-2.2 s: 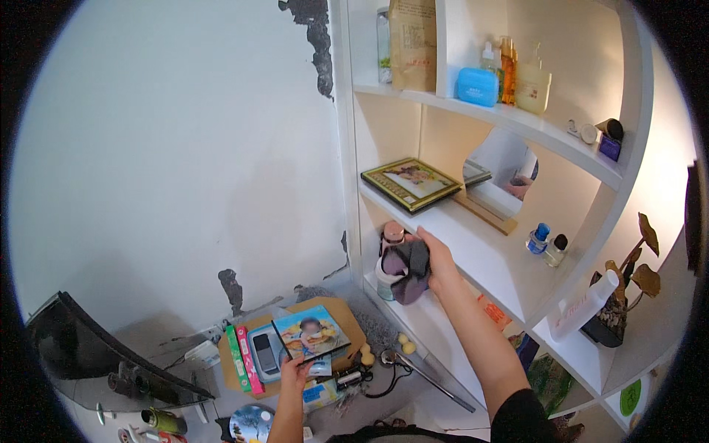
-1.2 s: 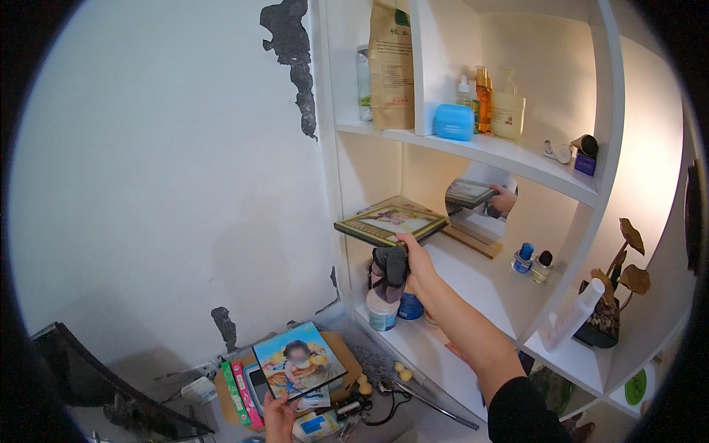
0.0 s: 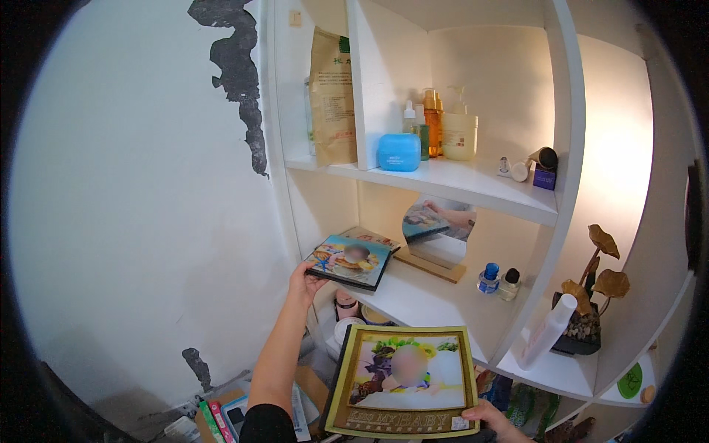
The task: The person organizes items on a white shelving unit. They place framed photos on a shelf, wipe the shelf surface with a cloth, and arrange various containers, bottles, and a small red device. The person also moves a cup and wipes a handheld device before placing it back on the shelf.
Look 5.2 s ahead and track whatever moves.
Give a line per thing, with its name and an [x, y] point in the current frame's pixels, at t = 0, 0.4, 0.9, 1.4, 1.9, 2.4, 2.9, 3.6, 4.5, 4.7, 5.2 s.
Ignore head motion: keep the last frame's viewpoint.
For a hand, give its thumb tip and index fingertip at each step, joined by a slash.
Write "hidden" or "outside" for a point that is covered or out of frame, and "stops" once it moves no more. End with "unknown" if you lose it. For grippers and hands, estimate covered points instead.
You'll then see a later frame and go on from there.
gold-framed photo album: [403, 380] [400, 379] [398, 376] [405, 364] [406, 354] [372, 291] [347, 258] [349, 244] stops
blue photo album: [350, 260] [349, 255] [351, 249] [350, 248] [355, 244] [356, 230] [356, 230] hidden hidden hidden hidden
dark gray cloth: hidden hidden hidden hidden [448, 426] [386, 360] [358, 323] [445, 316] [438, 314] stops
left hand: [311, 262]/[318, 260] [312, 250]/[315, 255] [321, 247]/[314, 248] [360, 280]/[333, 263] [360, 271]/[338, 259] [293, 304]/[320, 304] [321, 271]/[318, 267] [322, 252]/[321, 251] [323, 254]/[316, 256] [323, 265]/[303, 258] [419, 267]/[399, 258]
right hand: [464, 413]/[454, 407] [455, 413]/[445, 409] [454, 410]/[444, 405] [459, 402]/[449, 390] [457, 394]/[443, 390] [395, 325]/[385, 328] [364, 276]/[351, 292] [470, 286]/[474, 276] [428, 321]/[435, 306] stops

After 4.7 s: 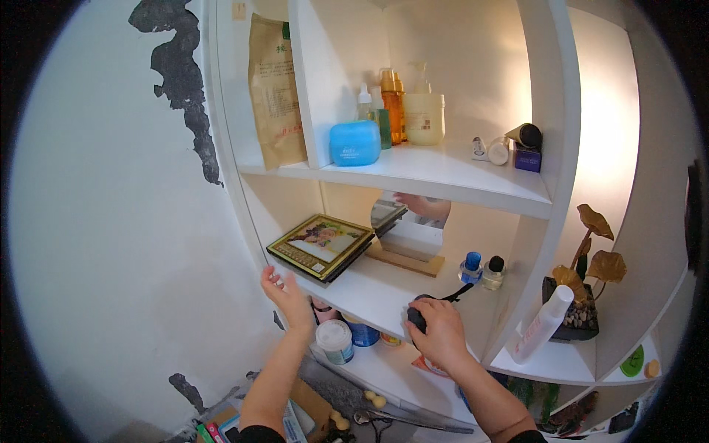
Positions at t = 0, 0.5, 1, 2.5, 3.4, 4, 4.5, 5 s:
mirror with wooden base: [410, 228] [406, 232] [413, 235] [429, 235] [429, 235] [427, 234] [421, 233] [420, 227]
left hand: [291, 273]/[269, 268] [395, 261]/[372, 253] [405, 264]/[377, 250] [343, 255]/[296, 247] [405, 280]/[399, 267] [431, 275]/[410, 273] [417, 267]/[403, 267] [427, 329]/[422, 303]

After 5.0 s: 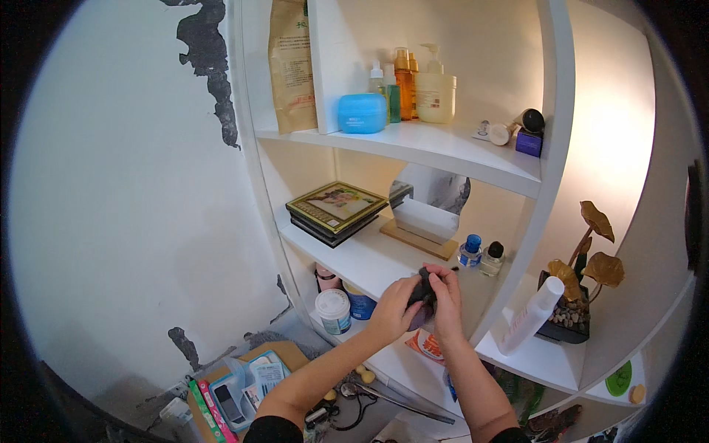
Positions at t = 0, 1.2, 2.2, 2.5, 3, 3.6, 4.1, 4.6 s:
dark gray cloth: [422, 297] [340, 270] [339, 431] [329, 427] [331, 422] [333, 416] stops
blue and white flat packet: [267, 374] [267, 374] [267, 374] [267, 374] [243, 408] outside outside outside
left hand: [420, 305]/[419, 277] [371, 285]/[367, 270] [349, 426]/[352, 431] outside/[309, 440] outside [275, 427]/[273, 422] [259, 430]/[257, 422] outside
right hand: [435, 276]/[434, 267] [426, 286]/[425, 273] [340, 428]/[335, 418] [327, 423]/[327, 414] [297, 402]/[306, 406] outside/[302, 442] [298, 428]/[295, 419] [299, 418]/[292, 405]

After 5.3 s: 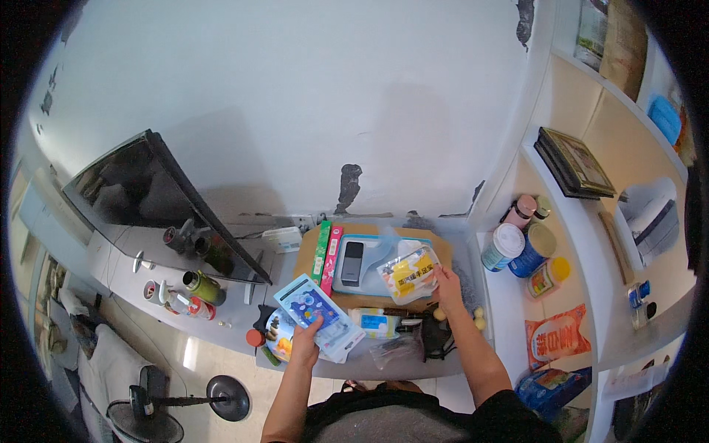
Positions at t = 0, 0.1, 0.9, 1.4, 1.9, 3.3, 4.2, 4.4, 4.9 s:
blue and white flat packet: [318, 317] [326, 316] [355, 317] [370, 306] [291, 270] [322, 283] [432, 297] [457, 294] [436, 257]
clear packet with yellow label: [411, 275] [413, 281] [403, 317] [376, 337] [313, 302] [336, 315] [430, 322] [451, 322] [436, 285]
clear plastic bag of small tools: [393, 352] [393, 352] [393, 352] [393, 352] [393, 352] [397, 334] [437, 324] [456, 324] [440, 287]
left hand: [321, 318]/[319, 310] [330, 316]/[329, 308] [361, 320]/[361, 316] [373, 335]/[372, 327] [308, 300]/[307, 292] [331, 314]/[330, 305] [421, 330]/[421, 316] [440, 333]/[441, 315] [429, 300]/[426, 283]
right hand: [436, 267]/[429, 270] [439, 269]/[430, 271] [422, 288]/[414, 290] [384, 316]/[387, 296] [437, 295]/[433, 291] [403, 340]/[405, 341] [451, 323]/[448, 327] [471, 328]/[466, 326] [487, 347]/[490, 340]

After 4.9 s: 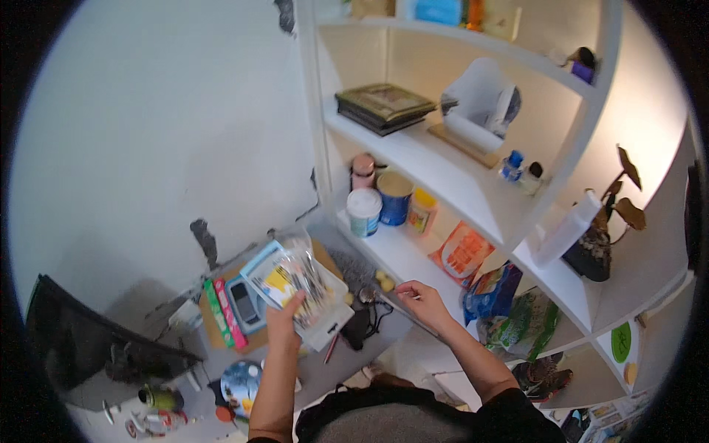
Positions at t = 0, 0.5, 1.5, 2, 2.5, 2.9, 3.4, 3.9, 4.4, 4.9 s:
dark gray cloth: [359, 328] [350, 327] [475, 182] [351, 284] [438, 204] [466, 259] [419, 319] [447, 323] [458, 320] [456, 313]
blue and white flat packet: [263, 260] [218, 319] [248, 282] [253, 274] [267, 265] [288, 277] [333, 237] [447, 217] [459, 220] [402, 144]
clear packet with yellow label: [280, 282] [239, 336] [264, 301] [268, 294] [282, 287] [301, 299] [347, 261] [465, 180] [481, 189] [414, 157]
clear plastic bag of small tools: [307, 280] [260, 325] [288, 299] [296, 293] [308, 290] [327, 306] [383, 278] [477, 209] [485, 214] [436, 167]
left hand: [303, 296]/[294, 284] [260, 343]/[249, 333] [286, 312]/[276, 299] [289, 311]/[278, 294] [305, 307]/[296, 291] [320, 316]/[313, 301] [367, 284]/[360, 265] [476, 201]/[472, 187] [486, 202]/[481, 180] [424, 162]/[400, 148]
right hand: [396, 300]/[396, 292] [353, 334]/[359, 327] [483, 181]/[486, 174] [359, 274]/[351, 261] [435, 227]/[431, 211] [461, 267]/[465, 251] [414, 305]/[413, 306] [448, 312]/[446, 311] [461, 308]/[459, 309] [460, 302]/[457, 302]

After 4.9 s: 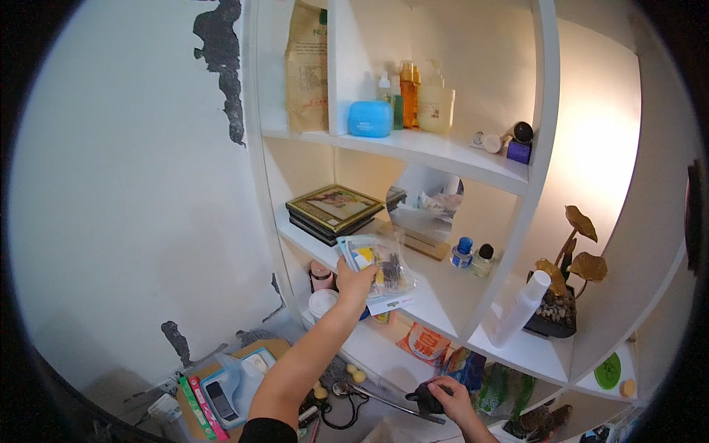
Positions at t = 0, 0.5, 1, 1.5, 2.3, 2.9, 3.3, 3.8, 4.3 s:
dark gray cloth: [428, 398] [431, 387] [435, 392] [438, 393] [433, 397] [416, 338] [418, 346] [385, 397] [360, 426]
blue and white flat packet: [357, 250] [330, 253] [363, 263] [359, 263] [342, 253] [367, 268] stops
clear packet with yellow label: [369, 261] [350, 255] [377, 256] stops
clear plastic bag of small tools: [391, 268] [378, 259] [401, 251] [399, 249] [391, 250] [382, 244] stops
left hand: [378, 266]/[355, 254] [371, 261]/[341, 255] [354, 264]/[347, 264] [337, 258]/[329, 257] [407, 272]/[381, 241] [385, 267]/[359, 233] [279, 340]/[271, 322] [281, 424]/[277, 418] [347, 428]/[344, 423]
right hand: [430, 387]/[428, 387] [435, 375]/[434, 375] [437, 381]/[435, 380] [442, 382]/[440, 382] [437, 387]/[435, 386] [414, 347]/[420, 332] [422, 355]/[416, 336] [386, 387]/[384, 384] [364, 422]/[363, 416]

